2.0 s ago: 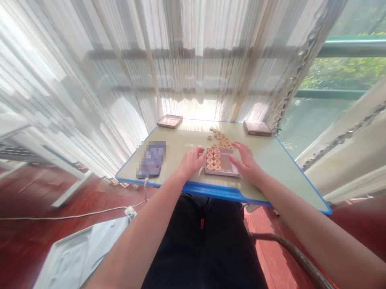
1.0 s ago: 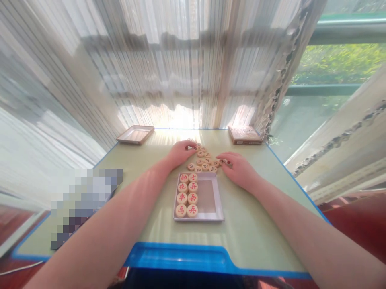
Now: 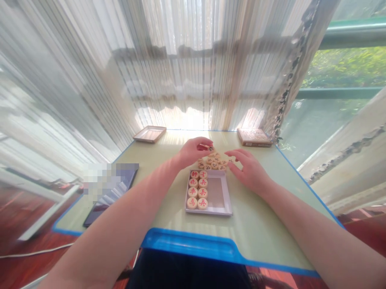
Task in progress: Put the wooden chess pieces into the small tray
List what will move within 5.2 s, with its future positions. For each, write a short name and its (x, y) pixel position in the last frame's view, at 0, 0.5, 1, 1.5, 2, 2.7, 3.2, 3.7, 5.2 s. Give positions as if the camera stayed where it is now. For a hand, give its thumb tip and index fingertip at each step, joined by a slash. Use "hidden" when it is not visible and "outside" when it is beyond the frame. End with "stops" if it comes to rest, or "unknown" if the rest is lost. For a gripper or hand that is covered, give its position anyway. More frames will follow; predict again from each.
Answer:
round wooden chess piece, black character: hidden hidden hidden hidden hidden hidden (202, 151) (216, 152) (222, 178)
left hand: (211, 153)/(213, 145) (198, 147)/(201, 142) (196, 152)/(202, 149) (211, 158)/(209, 156) (195, 146)/(201, 139) (202, 150)/(209, 152) (204, 152)/(203, 152) (215, 155)/(217, 150) (202, 144)/(194, 155)
right hand: (231, 163)/(225, 156) (236, 161)/(230, 157) (226, 162)/(219, 158) (225, 163)/(219, 160) (227, 162)/(221, 159) (224, 163)/(220, 161) (225, 162)/(222, 154) (225, 165)/(223, 157) (219, 183)/(218, 180)

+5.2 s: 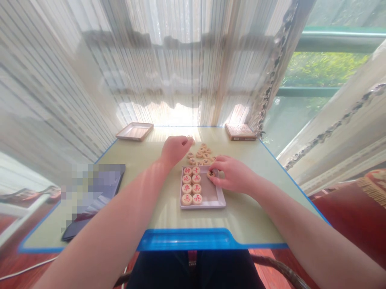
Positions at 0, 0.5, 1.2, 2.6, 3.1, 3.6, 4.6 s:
round wooden chess piece, black character: hidden hidden hidden (187, 150) (202, 146) (217, 150) (210, 187)
left hand: (192, 139)/(185, 151) (197, 143)/(191, 153) (193, 139)/(189, 151) (192, 155)/(189, 151) (211, 149)/(203, 147) (218, 151)/(216, 148) (197, 142)/(192, 148)
right hand: (212, 177)/(210, 174) (211, 175)/(210, 175) (214, 175)/(212, 173) (214, 176)/(208, 169) (215, 166)/(213, 158) (219, 156)/(215, 147) (211, 188)/(210, 181)

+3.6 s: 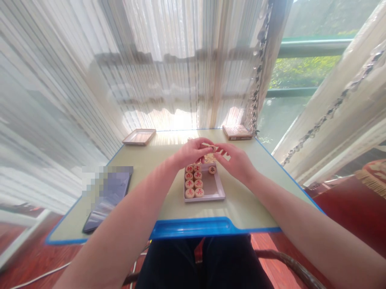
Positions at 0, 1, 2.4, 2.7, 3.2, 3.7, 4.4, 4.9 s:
round wooden chess piece, black character: (213, 149) (210, 181) (213, 177) stops
round wooden chess piece, black character: hidden hidden hidden hidden (187, 149) (200, 148) (210, 155) (212, 152)
left hand: (215, 150)/(213, 147) (196, 143)/(192, 149) (190, 146)/(188, 149) (187, 150)/(189, 148) (188, 154)/(192, 150) (205, 153)/(201, 144) (210, 158)/(210, 158) (212, 158)/(209, 157)
right hand: (216, 154)/(212, 146) (210, 184)/(210, 177) (214, 179)/(214, 178) (213, 178)/(214, 178) (214, 175)/(213, 176) (216, 164)/(211, 160) (215, 157)/(209, 155) (215, 157)/(212, 151)

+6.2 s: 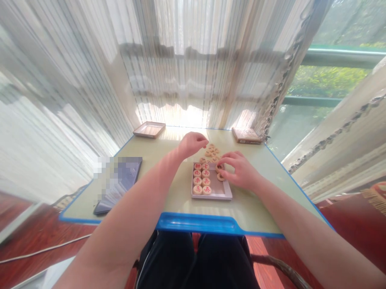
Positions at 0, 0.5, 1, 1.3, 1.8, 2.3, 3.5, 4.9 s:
left hand: (206, 142)/(206, 147) (206, 143)/(206, 148) (206, 144)/(206, 149) (207, 144)/(206, 149) (200, 141)/(203, 139) (196, 145)/(197, 136) (207, 153)/(209, 149) (203, 157)/(211, 151)
right hand: (220, 170)/(218, 166) (221, 170)/(219, 166) (221, 170)/(220, 169) (223, 178)/(220, 181) (227, 163)/(222, 160) (229, 156)/(224, 152) (233, 159)/(221, 158) (228, 160)/(221, 160)

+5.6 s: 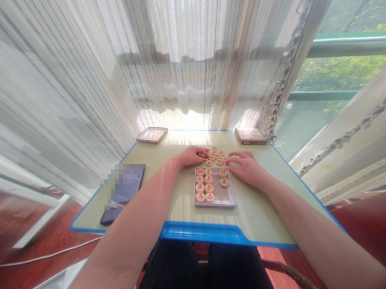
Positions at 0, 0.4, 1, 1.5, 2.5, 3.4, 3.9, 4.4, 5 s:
round wooden chess piece, black character: hidden hidden hidden hidden (229, 164) (233, 165) (234, 171) (224, 180) (224, 182)
left hand: (205, 162)/(210, 159) (207, 161)/(209, 158) (207, 153)/(212, 151) (197, 156)/(206, 150) (210, 159)/(212, 159) (209, 162)/(211, 156) (209, 161)/(210, 157) (208, 161)/(210, 157) (208, 165)/(211, 159)
right hand: (229, 167)/(225, 162) (231, 167)/(225, 158) (236, 161)/(227, 157) (235, 160)/(229, 158) (227, 166)/(225, 165) (233, 170)/(232, 166) (234, 176)/(232, 173) (225, 184)/(223, 179) (226, 181)/(222, 177)

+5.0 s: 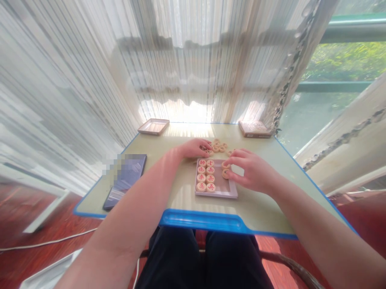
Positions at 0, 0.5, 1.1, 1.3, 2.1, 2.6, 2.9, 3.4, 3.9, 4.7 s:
round wooden chess piece, black character: (206, 149) (215, 149) (229, 149) (230, 146) (227, 177) (223, 187) (224, 189) (225, 186) (227, 183) (227, 182)
left hand: (210, 157)/(213, 151) (216, 154)/(218, 148) (231, 151)/(233, 151) (233, 152)/(235, 153) (209, 117)/(221, 132) (190, 118)/(195, 130) (194, 121)/(197, 134) (195, 123)/(198, 135) (200, 128)/(199, 138) (200, 130)/(200, 139)
right hand: (228, 172)/(225, 169) (232, 156)/(229, 149) (235, 151)/(231, 145) (236, 151)/(230, 144) (233, 183)/(230, 174) (227, 191)/(225, 191) (227, 190)/(225, 190) (234, 196)/(225, 194) (236, 193)/(226, 187) (236, 192)/(227, 189)

